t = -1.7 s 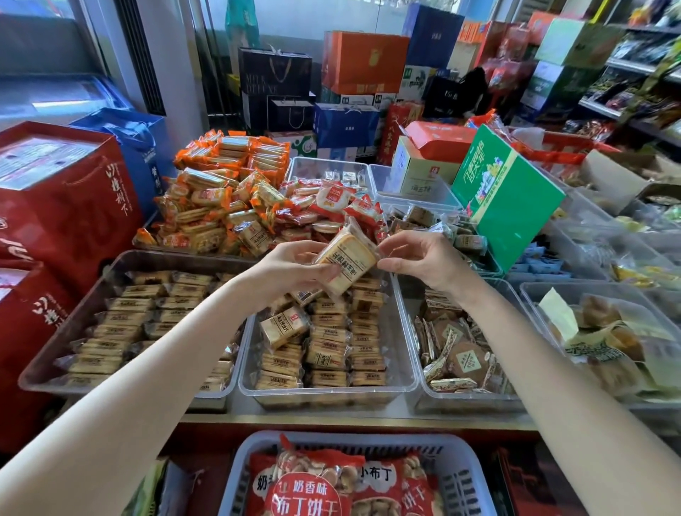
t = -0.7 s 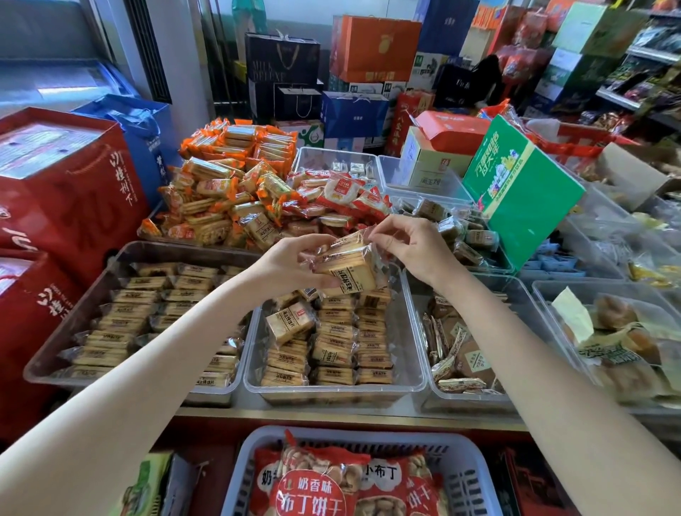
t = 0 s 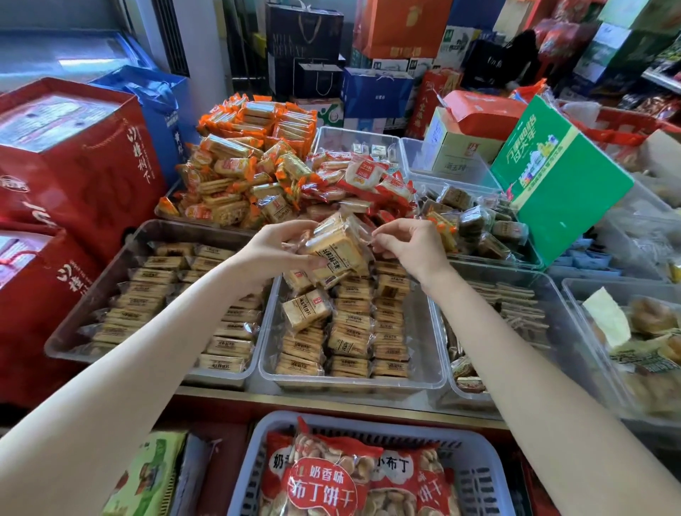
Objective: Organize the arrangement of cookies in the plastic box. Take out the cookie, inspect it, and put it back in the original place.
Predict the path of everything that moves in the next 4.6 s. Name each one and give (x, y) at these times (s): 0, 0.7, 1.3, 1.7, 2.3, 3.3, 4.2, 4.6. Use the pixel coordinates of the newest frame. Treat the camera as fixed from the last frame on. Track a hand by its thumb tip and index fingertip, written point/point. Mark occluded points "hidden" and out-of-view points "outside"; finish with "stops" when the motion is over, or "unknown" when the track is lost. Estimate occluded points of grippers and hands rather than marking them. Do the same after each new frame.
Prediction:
bunch of tan wrapped cookie packets: (337, 248) (245, 291) stops
bunch of tan wrapped cookie packets: (392, 275) (392, 275) (388, 280) (397, 269) (404, 258) (445, 305) (520, 300) (522, 314)
left hand: (323, 263)/(321, 226) (297, 277)/(297, 246) (346, 315)/(348, 296) (369, 256)/(370, 243) (372, 241)/(371, 238) (408, 289)/(408, 288) (554, 323)/(480, 283) (602, 384)/(494, 276)
right hand: (380, 236)/(375, 236) (385, 283)/(376, 283) (398, 290)/(398, 266) (401, 294)/(402, 259) (411, 292)/(402, 240) (458, 328)/(456, 278) (586, 339)/(575, 325) (576, 315)/(577, 319)

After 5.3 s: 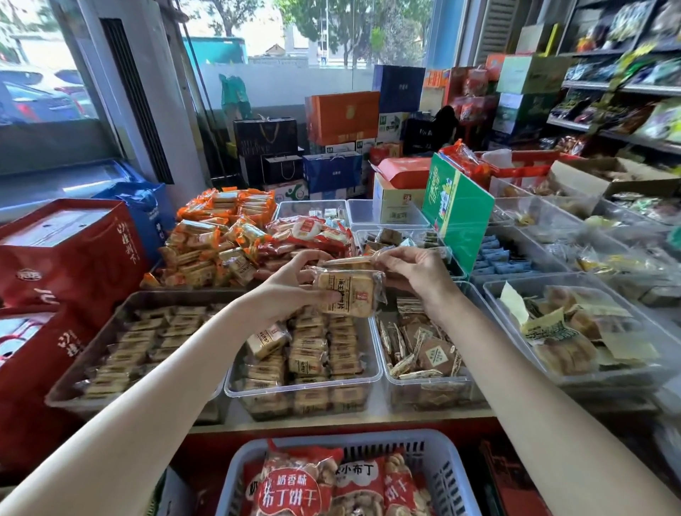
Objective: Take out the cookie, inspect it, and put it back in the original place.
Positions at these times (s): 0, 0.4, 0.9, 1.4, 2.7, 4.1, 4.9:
bunch of tan wrapped cookie packets: (349, 288) (334, 281) (331, 287) (332, 285) (324, 282) (330, 305) (405, 326)
left hand: (335, 301)/(335, 260) (328, 289)/(318, 262) (326, 293)/(316, 268) (329, 290)/(314, 263) (320, 291)/(305, 269) (331, 315)/(314, 279) (317, 346)/(315, 326)
right hand: (379, 259)/(378, 259) (358, 269)/(356, 266) (357, 266)/(355, 269) (353, 304)/(353, 294) (347, 285)/(349, 282) (333, 289)/(330, 280) (391, 326)/(407, 304)

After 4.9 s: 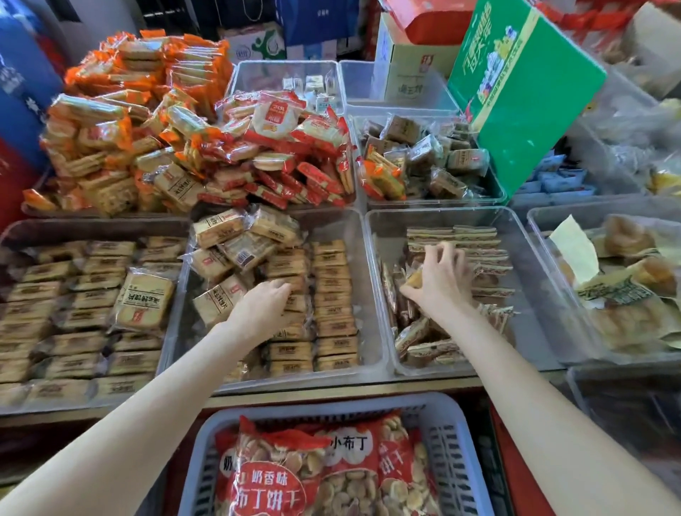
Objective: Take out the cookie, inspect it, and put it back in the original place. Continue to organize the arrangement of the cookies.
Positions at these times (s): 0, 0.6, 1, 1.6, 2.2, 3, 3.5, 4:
bunch of tan wrapped cookie packets: (330, 259) (330, 259) (330, 259) (330, 259) (328, 243) (354, 226) (357, 194) (334, 208)
left hand: (297, 311)/(294, 279) (292, 316)/(292, 291) (290, 319)/(288, 293) (302, 279)/(289, 244) (301, 278)/(288, 244) (309, 224)/(300, 232) (298, 224)/(291, 223) (314, 246)/(318, 172)
right hand: (402, 283)/(428, 250) (338, 255)/(326, 239) (340, 251)/(333, 247) (344, 253)/(333, 240) (328, 251)/(327, 219) (373, 228)/(371, 199) (390, 207)/(391, 174) (394, 202)/(374, 150)

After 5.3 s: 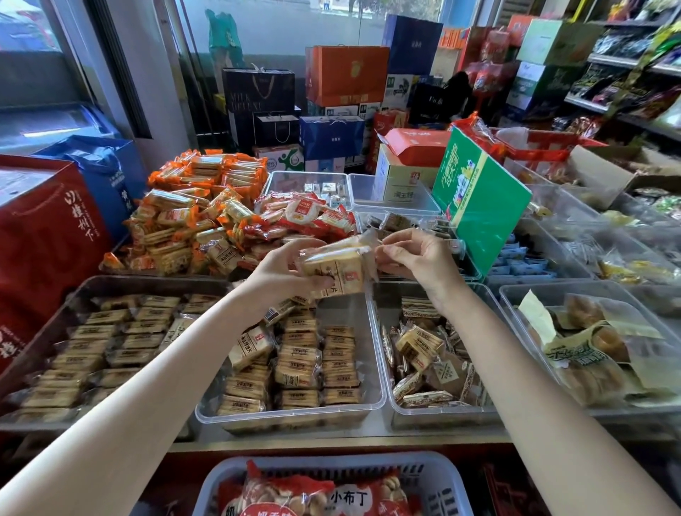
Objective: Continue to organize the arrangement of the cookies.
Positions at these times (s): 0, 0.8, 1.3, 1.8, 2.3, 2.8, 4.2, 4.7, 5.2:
bunch of tan wrapped cookie packets: (336, 269) (327, 263) (360, 275) (360, 272) (359, 277) (344, 301) (336, 319) stops
left hand: (328, 287)/(328, 245) (324, 278)/(315, 237) (336, 265)/(340, 249) (333, 257)/(332, 253) (339, 253)/(340, 250) (297, 297)/(306, 296) (298, 334)/(298, 323) (299, 336)/(302, 315) (299, 334)/(301, 317)
right hand: (381, 251)/(383, 245) (356, 272)/(368, 257) (356, 306)/(358, 255) (361, 302)/(360, 258) (363, 299)/(356, 250) (357, 310)/(353, 277) (337, 329)/(333, 330) (338, 343)/(333, 330) (325, 351)/(329, 313)

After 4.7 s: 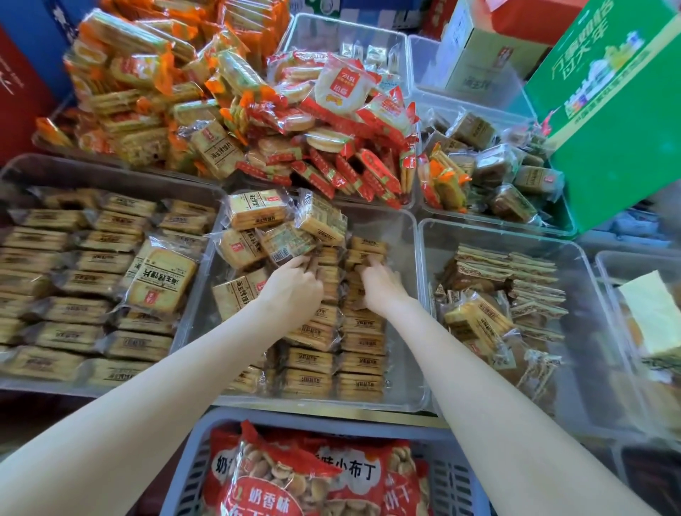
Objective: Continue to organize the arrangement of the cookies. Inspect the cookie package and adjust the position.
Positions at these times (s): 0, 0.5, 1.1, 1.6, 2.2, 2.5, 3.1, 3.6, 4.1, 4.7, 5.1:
bunch of tan wrapped cookie packets: (361, 296) (362, 289) (401, 238) (452, 277) (556, 305) (578, 304) (511, 260) (474, 230) (467, 219) (442, 198) (397, 194)
left hand: (318, 285)/(324, 255) (318, 283)/(322, 257) (340, 264)/(347, 249) (397, 212)/(401, 217) (506, 230)/(511, 202) (477, 205)/(499, 199) (476, 327)/(423, 163) (478, 312)/(430, 159) (439, 263)/(405, 173) (403, 214)/(390, 142) (367, 200)/(363, 184)
right hand: (365, 294)/(361, 274) (349, 306)/(359, 254) (397, 263)/(403, 213) (444, 308)/(447, 222) (499, 302)/(522, 201) (526, 287)/(539, 197) (612, 237)/(576, 186) (536, 185)/(532, 183) (532, 207)/(543, 197) (487, 218)/(507, 203) (585, 174)/(623, 170)

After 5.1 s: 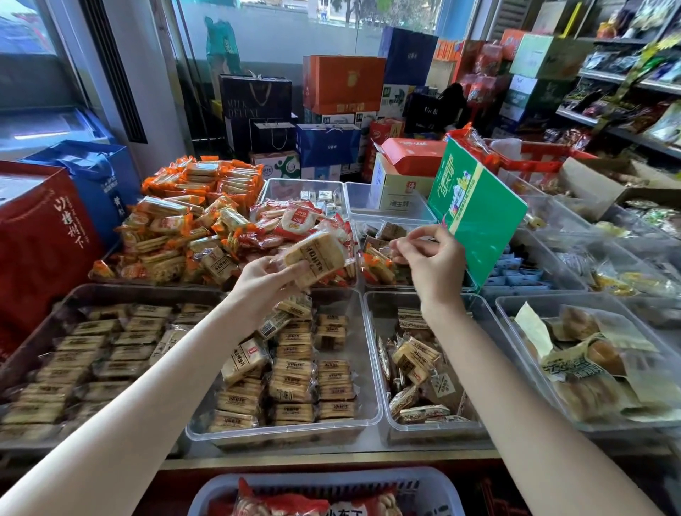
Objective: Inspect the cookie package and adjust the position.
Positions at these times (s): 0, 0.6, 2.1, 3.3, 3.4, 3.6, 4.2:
bunch of tan wrapped cookie packets: (314, 259) (323, 264) (325, 288) (337, 320) (335, 331) (330, 339) (329, 345)
left hand: (305, 266)/(304, 261) (316, 277)/(307, 249) (318, 307)/(308, 268) (297, 337)/(302, 321) (298, 346)/(304, 328) stops
right hand: (397, 241)/(404, 236) (357, 271)/(363, 267) (355, 273)/(350, 271) (343, 334)/(344, 310) (339, 342)/(337, 322) (335, 343)/(336, 331) (344, 340)/(333, 338)

